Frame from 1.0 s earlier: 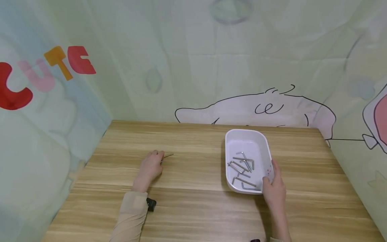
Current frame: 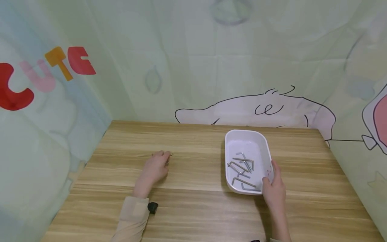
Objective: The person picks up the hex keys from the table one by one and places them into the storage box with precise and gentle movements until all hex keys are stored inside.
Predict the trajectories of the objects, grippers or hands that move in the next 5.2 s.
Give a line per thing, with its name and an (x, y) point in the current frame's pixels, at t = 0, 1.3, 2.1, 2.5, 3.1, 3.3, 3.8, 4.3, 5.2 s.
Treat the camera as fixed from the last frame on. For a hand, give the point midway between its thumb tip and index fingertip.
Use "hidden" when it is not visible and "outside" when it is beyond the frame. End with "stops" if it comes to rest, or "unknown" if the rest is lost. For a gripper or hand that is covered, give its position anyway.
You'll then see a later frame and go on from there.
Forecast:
silver hex key: hidden (195, 163) (218, 163) hidden hidden hidden hidden hidden hidden
left hand: (160, 163) (188, 164) (210, 163) (224, 160) (239, 161) (243, 161) (251, 164) (256, 170) (255, 175)

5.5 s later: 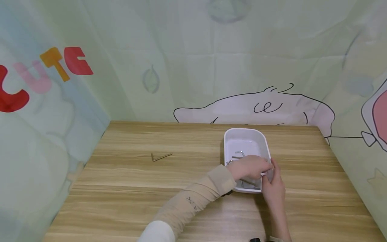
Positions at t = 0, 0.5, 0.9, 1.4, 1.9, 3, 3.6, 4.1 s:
left hand: (253, 173) (245, 165) (235, 163) (223, 161) (215, 162) (188, 164) (176, 158) (166, 155)

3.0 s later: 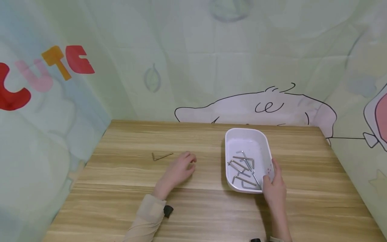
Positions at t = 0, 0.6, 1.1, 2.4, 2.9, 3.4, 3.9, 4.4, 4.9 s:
darker metal hex key: (161, 157) (161, 157) hidden (170, 153) (170, 153) (170, 154) (172, 153) (178, 150) (187, 142)
left hand: (188, 163) (177, 157) (167, 155) (163, 154) (163, 154) (162, 155) (165, 154) (170, 151) (178, 144)

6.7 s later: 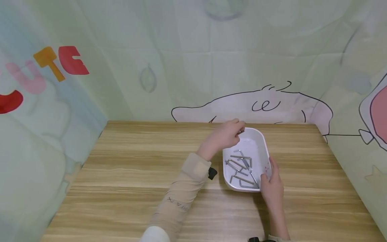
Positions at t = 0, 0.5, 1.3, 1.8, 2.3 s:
darker metal hex key: (240, 132) (236, 148) (233, 156) stops

